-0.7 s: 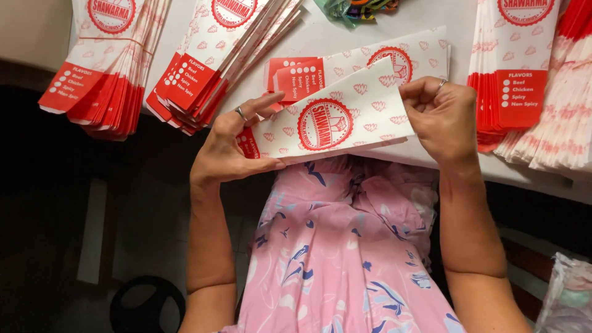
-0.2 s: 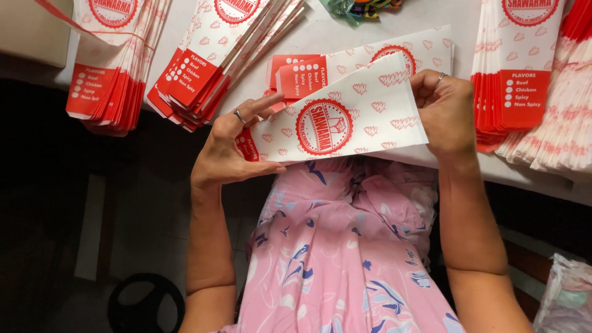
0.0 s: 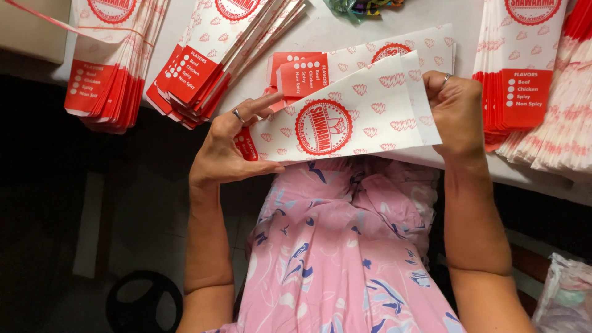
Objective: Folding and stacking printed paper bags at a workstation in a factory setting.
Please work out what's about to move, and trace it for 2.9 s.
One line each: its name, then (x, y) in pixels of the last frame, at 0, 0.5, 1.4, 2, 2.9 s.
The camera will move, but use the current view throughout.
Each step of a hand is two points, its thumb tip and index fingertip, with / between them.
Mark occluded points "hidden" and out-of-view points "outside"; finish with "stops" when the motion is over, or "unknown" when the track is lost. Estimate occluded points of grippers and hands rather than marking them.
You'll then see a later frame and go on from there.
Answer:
bunch of red and white shawarma paper bags: (324, 120) (182, 110) (321, 119) (236, 117) (175, 116)
red and white shawarma paper bag: (414, 100) (379, 66) (362, 43) stops
red and white shawarma paper bag: hidden hidden (408, 95) (372, 74) (372, 74)
left hand: (286, 170)/(278, 91) (164, 171)/(116, 114) (275, 156)/(268, 98) (204, 173)/(172, 110) (159, 176)/(110, 128)
right hand: (381, 99)/(396, 92) (452, 61)/(455, 59) (396, 102)/(414, 74) (493, 54)/(490, 40) (450, 62)/(455, 74)

